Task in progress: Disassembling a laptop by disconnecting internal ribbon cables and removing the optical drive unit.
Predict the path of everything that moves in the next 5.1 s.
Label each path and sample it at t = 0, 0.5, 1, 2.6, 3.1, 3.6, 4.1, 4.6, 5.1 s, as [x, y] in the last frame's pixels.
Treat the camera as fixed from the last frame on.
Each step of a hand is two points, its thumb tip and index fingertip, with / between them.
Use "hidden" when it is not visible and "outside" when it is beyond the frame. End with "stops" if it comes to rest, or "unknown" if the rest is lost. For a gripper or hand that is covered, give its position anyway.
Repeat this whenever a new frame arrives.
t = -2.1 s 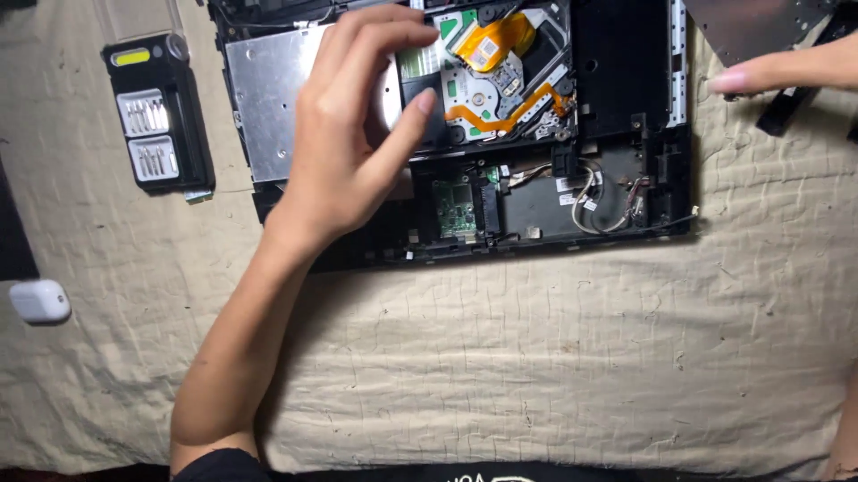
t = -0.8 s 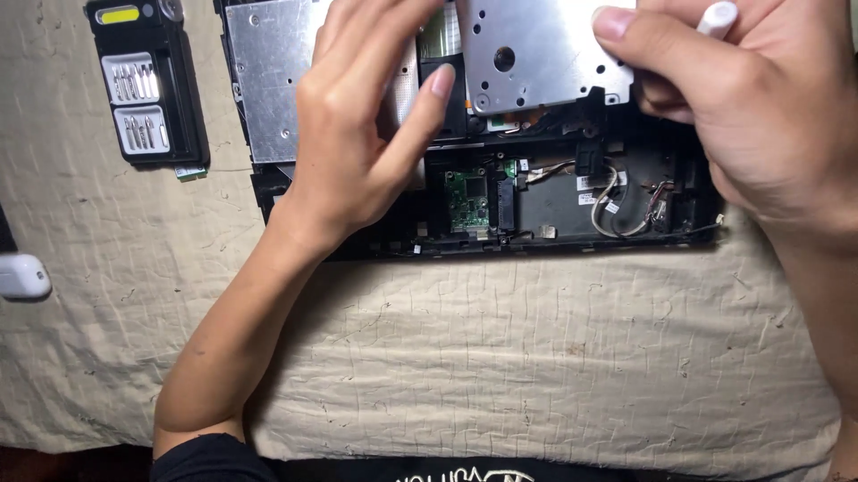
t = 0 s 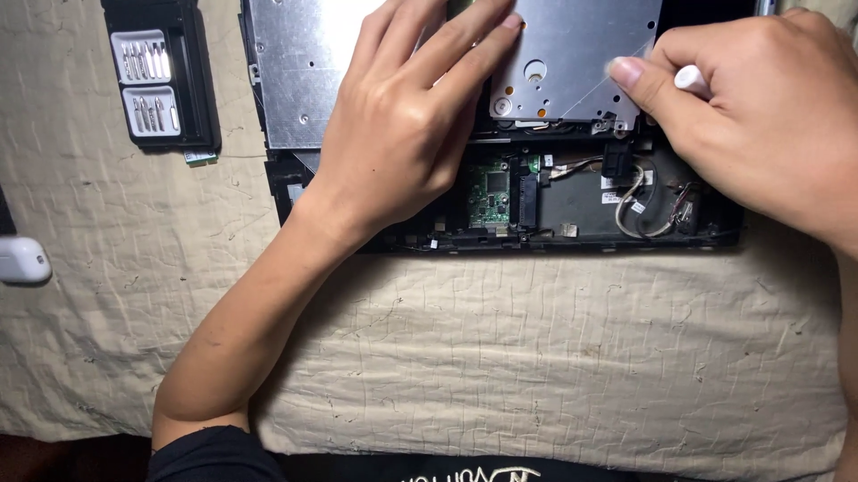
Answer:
perforated silver metal cover plate: [574, 47] [576, 48] [563, 41] [562, 42] [554, 50] [561, 61] [568, 65] [578, 66] [577, 66]
white precision screwdriver: [693, 82] [697, 76] [701, 75] hidden hidden [669, 59] [682, 59] [698, 56] [694, 70]
left hand: [486, 78]/[511, 21] [496, 81]/[516, 28] [442, 85]/[471, 15] [424, 84]/[474, 38] [431, 80]/[463, 59] [455, 83]/[494, 36] [467, 93]/[500, 51] [460, 104]/[511, 42] [528, 135]/[519, 40]
right hand: [616, 64]/[652, 104] [606, 58]/[647, 94] [592, 82]/outside unknown

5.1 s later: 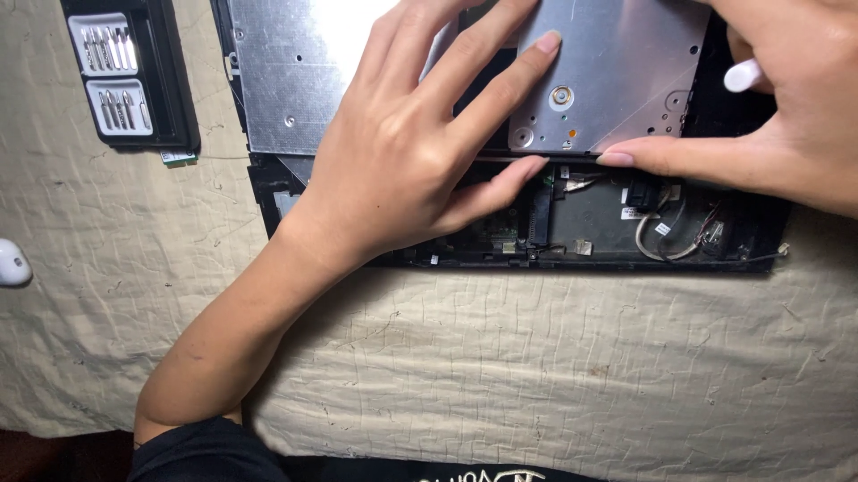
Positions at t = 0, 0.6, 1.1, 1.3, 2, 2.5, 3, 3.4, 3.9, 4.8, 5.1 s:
perforated silver metal cover plate: [610, 70] [603, 59] [609, 56] [611, 59] [618, 71] [615, 71] [611, 61] [602, 57] [600, 56] [633, 58] [630, 51]
silver optical drive unit: [450, 70] [450, 70] [450, 70] [450, 70] [450, 70] [450, 70] [450, 70] [450, 70] [450, 70] [472, 58] [466, 55]
white precision screwdriver: [745, 76] [762, 79] [770, 82] [772, 85] [816, 47] [800, 78] [814, 50] [802, 42] [743, 207] [841, 109] [840, 112]
left hand: [550, 151]/[546, 43] [550, 153]/[531, 41] [542, 153]/[535, 48] [550, 146]/[541, 49] [544, 200]/[604, 106] [553, 185]/[601, 108] [550, 174]/[607, 110] [546, 174]/[591, 109] [523, 164]/[585, 106] [517, 144]/[601, 114] [529, 200]/[585, 90]
right hand: [615, 162]/outside [632, 175]/outside [642, 179]/outside [643, 176]/outside [676, 101]/[681, 16] [679, 98]/[684, 24] [701, 131]/outside [676, 126]/outside [656, 160]/[688, 42] [711, 73]/[710, 61] [683, 69]/[691, 65]

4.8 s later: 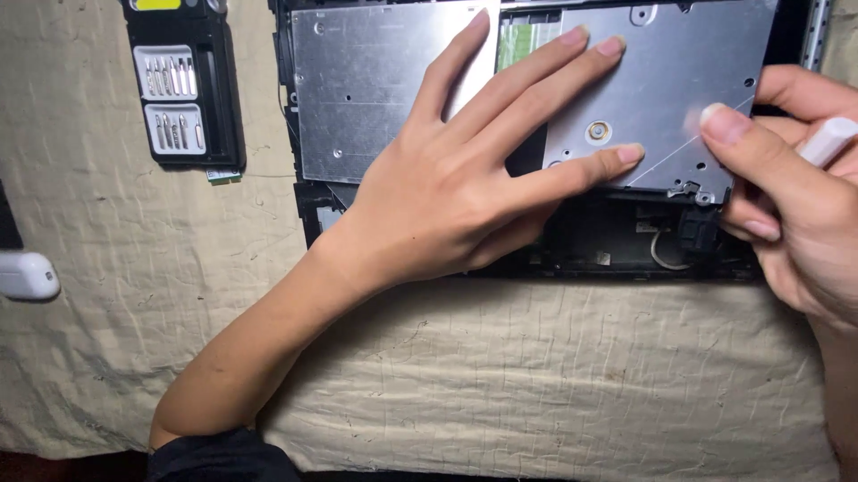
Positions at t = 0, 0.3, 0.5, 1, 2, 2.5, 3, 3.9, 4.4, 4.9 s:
perforated silver metal cover plate: [654, 100] [657, 96] [648, 92] [592, 96] [570, 107] [547, 123] [741, 106] hidden hidden hidden
silver optical drive unit: [509, 96] [508, 94] [507, 90] [486, 90] [474, 94] [458, 104] [559, 76] [635, 78] [627, 85] [603, 85]
white precision screwdriver: [824, 143] [825, 146] [829, 146] [764, 145] [713, 156] [631, 170] [726, 180] outside [826, 163] [759, 137]
left hand: [557, 169]/[637, 146] [582, 216]/[625, 127] [489, 158]/[574, 102] [468, 96]/[510, 17] [493, 168]/[559, 55] [494, 173]/[497, 30] [379, 24]/[355, 111] [522, 109]/[497, 79] [549, 132]/[536, 120] [534, 106]/[542, 95]
right hand: [717, 113]/[713, 103] [696, 110]/[700, 106] [692, 107]/[691, 106] [635, 108]/[638, 107] [605, 126]/[614, 124] [549, 143]/[564, 148] [794, 65]/[765, 75] [785, 139]/[833, 105] [754, 72]/[764, 54] [746, 55]/[734, 59]

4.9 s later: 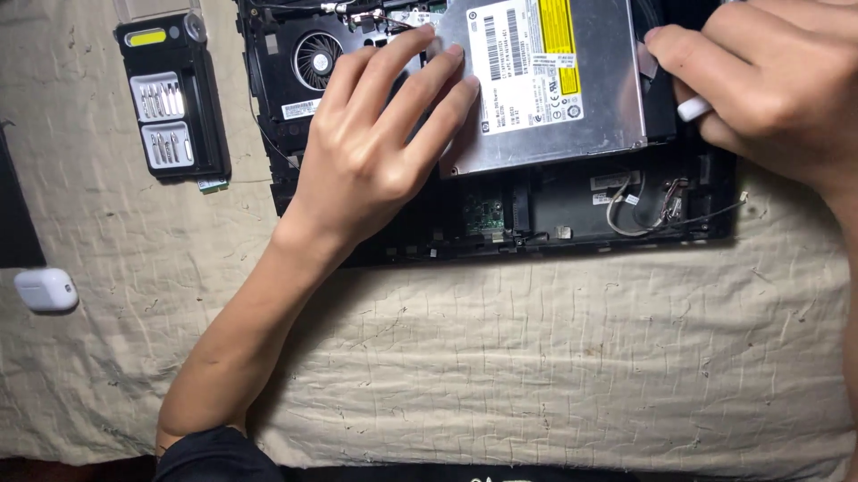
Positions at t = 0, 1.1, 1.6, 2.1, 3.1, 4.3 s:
white precision screwdriver: [697, 107] [732, 153] [730, 156] [727, 158] hidden [687, 142]
left hand: [458, 91]/[465, 81] [431, 126]/[474, 104] [497, 156]/[534, 145] [500, 160]/[533, 146] [499, 170]/[528, 148] [498, 164]/[524, 145]
right hand: [671, 33]/[662, 38] [642, 183]/[640, 153] [635, 161]/[651, 158] [632, 156]/[655, 162] [637, 135]/[605, 116] [642, 143]/[633, 97]

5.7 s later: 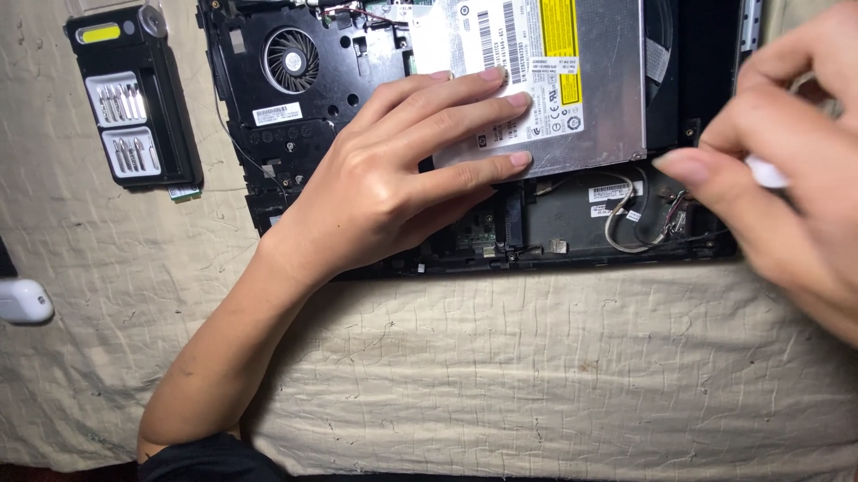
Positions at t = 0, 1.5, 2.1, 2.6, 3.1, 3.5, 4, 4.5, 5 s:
white precision screwdriver: [767, 171] hidden [640, 173] [676, 158] [684, 161] [663, 161] [663, 161] [665, 173] [656, 168]
right hand: [675, 153]/[722, 167] [612, 110]/[649, 149] [689, 156]/[655, 153] [634, 100]/[664, 151] [603, 128]/[655, 139] [672, 132]/[660, 153] [592, 117]/[661, 150] [607, 153]/[647, 149] [676, 116]/[662, 152]

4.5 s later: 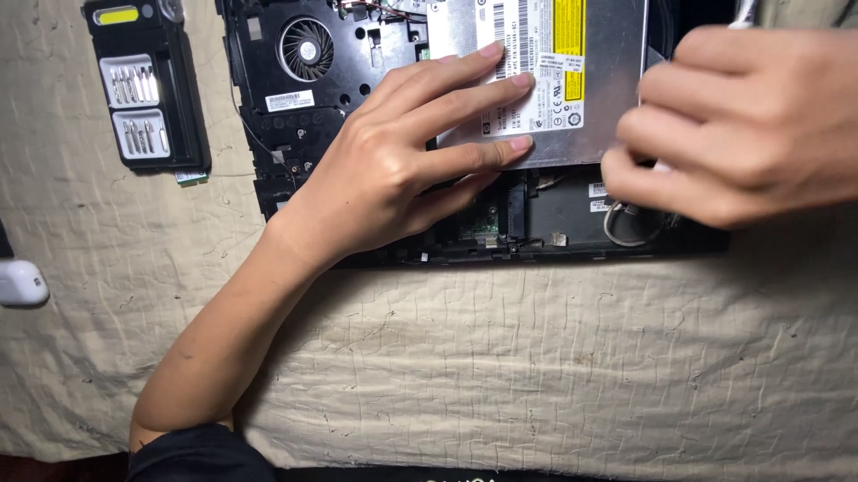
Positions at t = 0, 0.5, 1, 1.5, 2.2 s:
white precision screwdriver: [664, 166] [654, 165] [714, 114] [669, 163] [779, 172]
left hand: [504, 167]/[531, 141] [503, 157]/[530, 134] [506, 158]/[533, 135] [500, 156]/[529, 135] [645, 127]/[631, 128]
right hand: [609, 146]/[647, 144] [674, 115]/[660, 149] [608, 109]/[675, 143] [612, 129]/[645, 139] [720, 143]/[707, 98]

